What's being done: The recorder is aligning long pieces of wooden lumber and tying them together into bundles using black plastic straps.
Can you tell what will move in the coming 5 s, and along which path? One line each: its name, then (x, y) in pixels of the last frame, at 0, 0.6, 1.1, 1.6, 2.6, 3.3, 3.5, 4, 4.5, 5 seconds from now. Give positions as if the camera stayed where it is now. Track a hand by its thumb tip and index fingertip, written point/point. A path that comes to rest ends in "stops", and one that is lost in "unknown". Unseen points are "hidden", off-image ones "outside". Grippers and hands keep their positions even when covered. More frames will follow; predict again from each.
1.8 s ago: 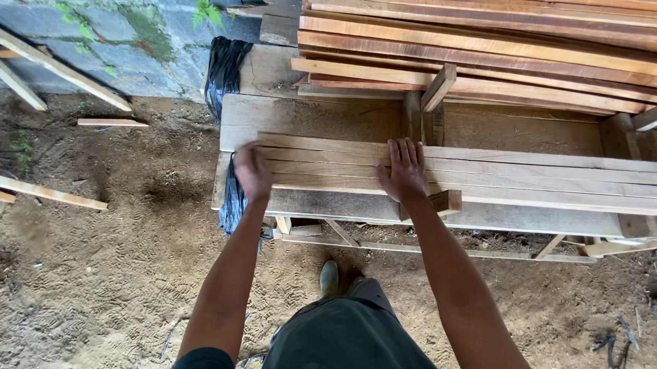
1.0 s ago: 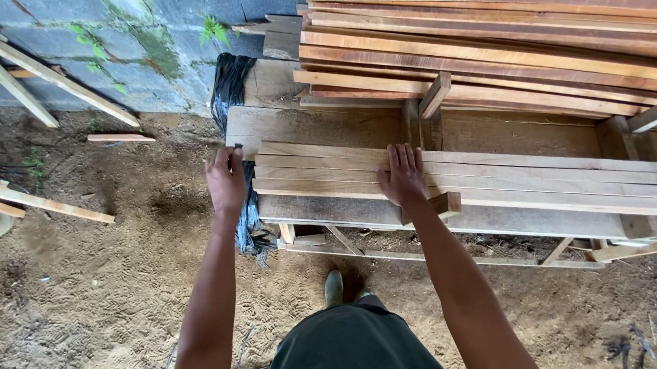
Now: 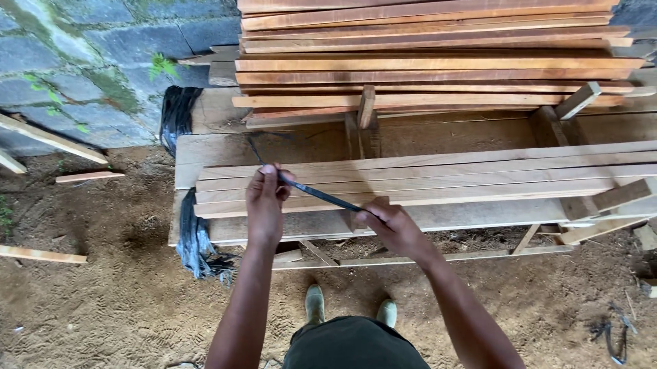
black plastic strap: (326, 197) (404, 186) (450, 188) (455, 171) (458, 145) (437, 117) (426, 136) (418, 152) (430, 160) (442, 149)
left hand: (267, 168)/(277, 169) (317, 173)/(330, 172) (386, 169)/(399, 168) (378, 152)/(344, 142) (394, 131)/(386, 136) (418, 114)/(409, 111) (435, 150)/(431, 148) (425, 217)/(428, 211) (417, 221)/(413, 217) (417, 217)/(428, 208)
right hand: (362, 215)/(360, 226) (510, 209)/(514, 199) (474, 201)/(470, 208) (487, 176)/(481, 182) (530, 154)/(532, 148) (435, 124)/(434, 119) (426, 139)/(425, 138) (426, 150)/(422, 153) (428, 154)/(426, 160) (452, 146)/(447, 153)

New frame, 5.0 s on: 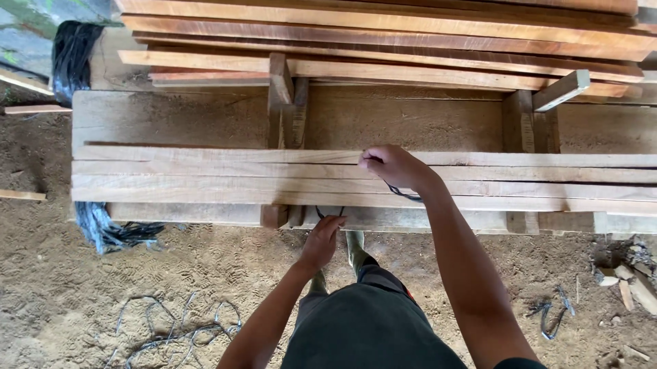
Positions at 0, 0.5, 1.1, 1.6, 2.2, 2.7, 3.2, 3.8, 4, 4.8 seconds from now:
black plastic strap: (368, 158) (367, 170) (357, 166) (339, 181) (336, 166) (337, 158) (337, 161) (333, 163) (337, 166) (331, 164)
left hand: (335, 227)/(349, 217) (328, 241)/(350, 229) (330, 241)/(338, 233) (337, 168)/(341, 166) (334, 152)/(338, 146) (342, 149)/(338, 143) (342, 144)/(339, 147) (343, 148)/(341, 152) (340, 150)/(348, 158) (339, 146)/(348, 156)
right hand: (365, 164)/(364, 169) (374, 209)/(360, 196) (347, 173)/(343, 168) (348, 138)/(343, 132) (345, 145)/(344, 140) (352, 129)/(357, 125) (361, 127)/(358, 128) (343, 141)/(341, 142) (355, 144)/(352, 145) (347, 144)/(344, 138)

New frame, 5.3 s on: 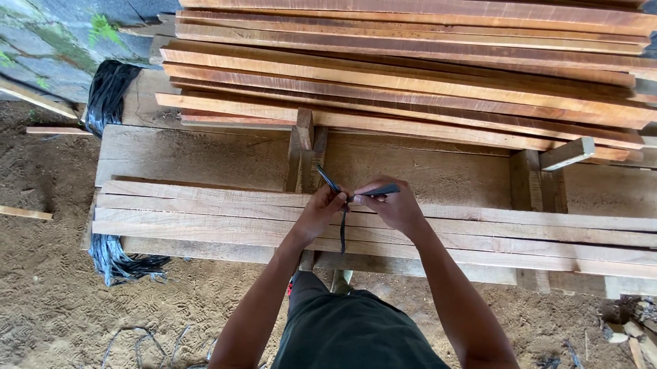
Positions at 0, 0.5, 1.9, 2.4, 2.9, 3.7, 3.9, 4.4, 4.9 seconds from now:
left hand: (342, 193)/(347, 193) (347, 201)/(351, 194) (343, 198)/(345, 196) (339, 197)/(338, 203) (338, 195)/(339, 192) (338, 201)/(338, 206) stops
right hand: (357, 201)/(358, 195) (352, 203)/(353, 189) (353, 203)/(354, 199) (351, 177)/(354, 183) (353, 195)/(350, 189) (353, 188)/(357, 189) (348, 188)/(349, 191) (350, 179)/(352, 182) (348, 176)/(354, 179)

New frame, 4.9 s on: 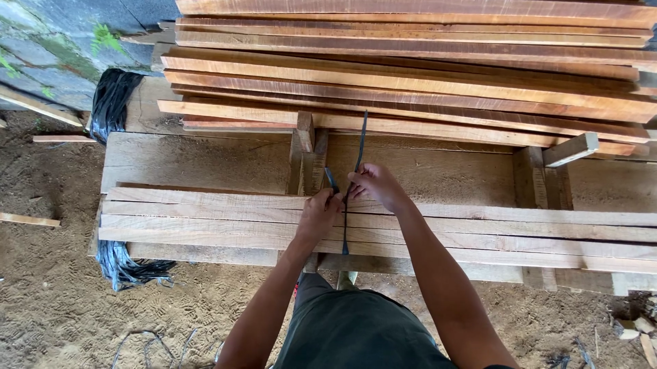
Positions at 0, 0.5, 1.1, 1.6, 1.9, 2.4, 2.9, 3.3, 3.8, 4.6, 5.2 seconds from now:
black plastic strap: (346, 208) (343, 215) (347, 212) (347, 208) (345, 212) (341, 205) (345, 216) (346, 216) (349, 214) (345, 215) (346, 222)
left hand: (340, 194)/(340, 204) (330, 184)/(341, 197) (335, 199)/(340, 215) (339, 199)/(342, 213) (336, 195)/(339, 210) (330, 193)/(334, 207) (329, 190)/(331, 207) (333, 201)/(331, 212) (339, 195)/(343, 211) (333, 199)/(335, 214) (334, 200)/(338, 215)
right hand: (352, 175)/(358, 178) (350, 155)/(356, 163) (350, 158)/(351, 170) (344, 160)/(346, 170) (351, 157)/(350, 168) (338, 157)/(336, 171) (343, 159)/(344, 173) stops

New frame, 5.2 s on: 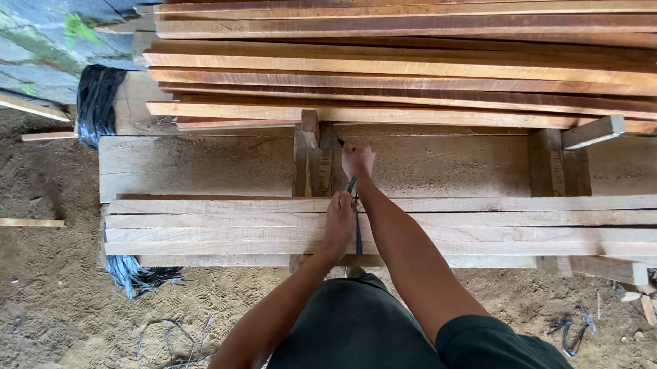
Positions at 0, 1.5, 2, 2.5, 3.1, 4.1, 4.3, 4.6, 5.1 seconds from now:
left hand: (345, 193)/(350, 209) (338, 163)/(343, 178) (336, 165)/(347, 178) (351, 194)/(348, 203) (354, 187)/(354, 196) (361, 207)/(359, 203) (361, 205)/(359, 202) (358, 199)/(355, 197) (359, 200)/(354, 194)
right hand: (349, 147)/(348, 160) (369, 204)/(373, 214) (357, 221)/(354, 201) (356, 222)/(353, 202) (355, 224)/(352, 207) (356, 174)/(350, 155) (367, 177)/(368, 158) (362, 209)/(361, 193) (361, 208)/(356, 199)

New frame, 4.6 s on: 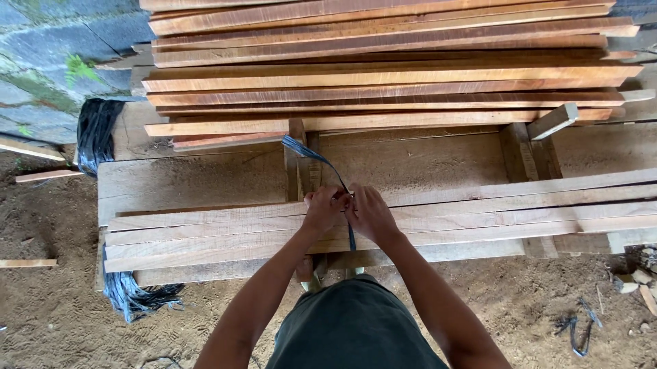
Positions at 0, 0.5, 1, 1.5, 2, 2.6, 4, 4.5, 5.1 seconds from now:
left hand: (347, 196)/(345, 195) (349, 196)/(343, 192) (346, 199)/(337, 194) (342, 193)/(333, 191) (337, 199)/(332, 194) (341, 199)/(333, 202) (340, 196)/(336, 200) (340, 198)/(336, 206) (335, 202)/(330, 207)
right hand: (352, 204)/(350, 188) (350, 202)/(345, 193) (350, 203)/(348, 192) (347, 199)/(346, 195) (336, 193)/(343, 198) (342, 193)/(348, 199) (338, 175)/(348, 176) (338, 171)/(340, 164) (338, 171)/(340, 158)

